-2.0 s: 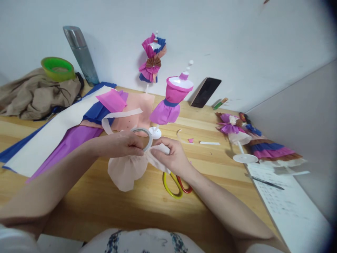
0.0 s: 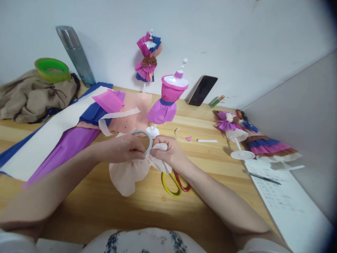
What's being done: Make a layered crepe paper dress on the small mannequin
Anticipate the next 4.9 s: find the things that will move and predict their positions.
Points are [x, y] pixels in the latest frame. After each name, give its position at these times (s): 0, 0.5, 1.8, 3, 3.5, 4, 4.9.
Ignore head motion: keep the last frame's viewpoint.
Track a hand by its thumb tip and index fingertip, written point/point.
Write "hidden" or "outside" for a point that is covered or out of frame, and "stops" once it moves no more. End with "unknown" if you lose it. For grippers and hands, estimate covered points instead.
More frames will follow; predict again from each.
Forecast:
left hand: [143, 155]/[132, 158] [142, 151]/[129, 152] [141, 152]/[128, 153] [141, 154]/[128, 153] [141, 153]/[125, 151] [142, 151]/[128, 155] [141, 150]/[127, 151]
right hand: [152, 152]/[155, 151] [153, 146]/[154, 150] [150, 145]/[154, 148] [149, 151]/[152, 150] [151, 147]/[155, 147] [149, 146]/[153, 146] [148, 151]/[152, 146]

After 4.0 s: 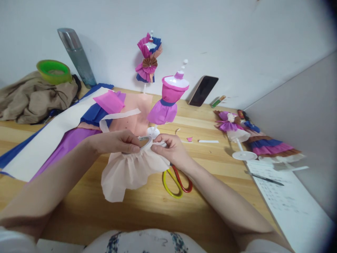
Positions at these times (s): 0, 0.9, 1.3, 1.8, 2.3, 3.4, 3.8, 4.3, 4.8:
white tape roll: [142, 143] [141, 143] [142, 143] [142, 143] [137, 139] [135, 147] [136, 150] [144, 156] [144, 161]
pale pink pleated crepe paper: [131, 169] [133, 166] [133, 167] [132, 166] [138, 163] [144, 174] [143, 176] [143, 172] [155, 187]
left hand: [143, 152]/[129, 156] [142, 151]/[128, 152] [143, 152]/[128, 152] [143, 153]/[127, 152] [140, 149]/[122, 150] [147, 155]/[134, 163] [147, 155]/[135, 165] [144, 168]/[140, 173] [147, 181]/[141, 186]
right hand: [150, 147]/[154, 146] [149, 152]/[153, 147] [148, 154]/[151, 153] [149, 154]/[150, 151] [154, 137]/[148, 136] [158, 176]/[152, 166] [159, 174]/[159, 179] [172, 150]/[170, 148] [164, 163]/[158, 161]

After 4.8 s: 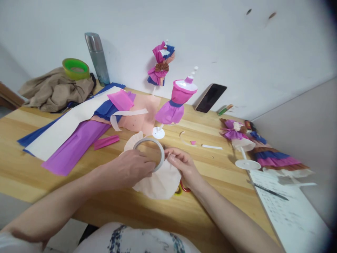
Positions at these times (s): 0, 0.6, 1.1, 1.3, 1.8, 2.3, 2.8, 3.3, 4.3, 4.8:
pale pink pleated crepe paper: [157, 178] [155, 184] [150, 175] [150, 177] [146, 185] [147, 185] [147, 186] [145, 187] [145, 184] [144, 184]
right hand: [168, 156]/[163, 156] [165, 169]/[166, 165] [163, 167]/[166, 162] [163, 168]/[166, 167] [162, 167]/[165, 169] [163, 166]/[167, 168] [166, 168]/[168, 170] [164, 171]/[166, 177] [166, 162]/[165, 161] [160, 168]/[165, 164]

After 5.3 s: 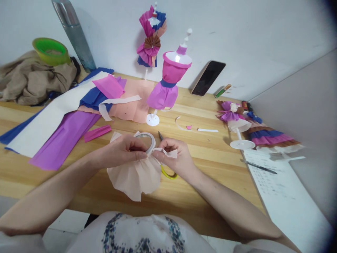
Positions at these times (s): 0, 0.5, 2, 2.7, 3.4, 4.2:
pale pink pleated crepe paper: [136, 174] [140, 175] [137, 172] [139, 172] [143, 175] [141, 172]
left hand: [145, 155]/[143, 162] [147, 160]/[143, 165] [147, 154]/[143, 160] [148, 157]/[146, 160] [151, 162]/[151, 165] [149, 157]/[149, 161]
right hand: [150, 154]/[161, 155] [150, 155]/[159, 155] [155, 153]/[152, 158] [153, 152]/[157, 155] [161, 147]/[163, 154] [161, 149]/[162, 153]

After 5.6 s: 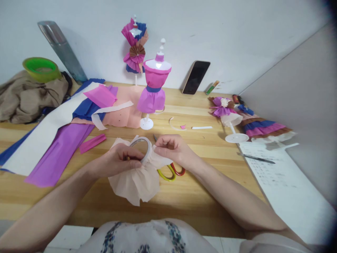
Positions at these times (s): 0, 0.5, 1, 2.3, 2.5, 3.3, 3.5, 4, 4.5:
white tape roll: [140, 150] [139, 150] [139, 150] [135, 142] [134, 140] [126, 135] [126, 134] [124, 132] [123, 131]
pale pink pleated crepe paper: [136, 180] [136, 179] [135, 178] [137, 169] [136, 167] [135, 154] [134, 154] [133, 151] [133, 149]
left hand: [143, 165]/[147, 167] [144, 164]/[146, 166] [145, 163]/[145, 167] [139, 155]/[143, 158] [137, 152]/[144, 151] [134, 144]/[130, 150] [134, 143]/[134, 148] [133, 140]/[136, 141] [131, 139]/[135, 138]
right hand: [152, 150]/[157, 152] [152, 153]/[156, 155] [151, 151]/[157, 155] [154, 146]/[159, 151] [155, 140]/[159, 145] [159, 133]/[162, 141] [152, 145]/[151, 141] [149, 148]/[148, 144] [162, 134]/[159, 143]

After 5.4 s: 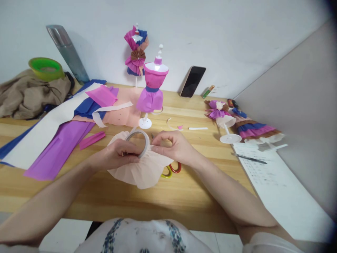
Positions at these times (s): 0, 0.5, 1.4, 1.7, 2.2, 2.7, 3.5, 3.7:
white tape roll: [137, 143] [137, 144] [138, 145] [138, 147] [139, 148] [136, 141] [127, 132] [127, 133]
pale pink pleated crepe paper: [143, 168] [139, 170] [137, 172] [138, 174] [144, 174] [134, 169] [133, 154] [135, 154]
left hand: [140, 158]/[136, 163] [139, 159]/[139, 160] [139, 160]/[139, 162] [139, 162]/[139, 164] [141, 164]/[142, 167] [132, 152]/[140, 154] [129, 141]/[135, 141] [133, 143]/[137, 144]
right hand: [150, 147]/[153, 149] [153, 147]/[153, 152] [153, 148]/[152, 156] [151, 149]/[155, 151] [151, 148]/[157, 149] [154, 148]/[155, 150] [154, 146]/[158, 151] [156, 142]/[157, 150]

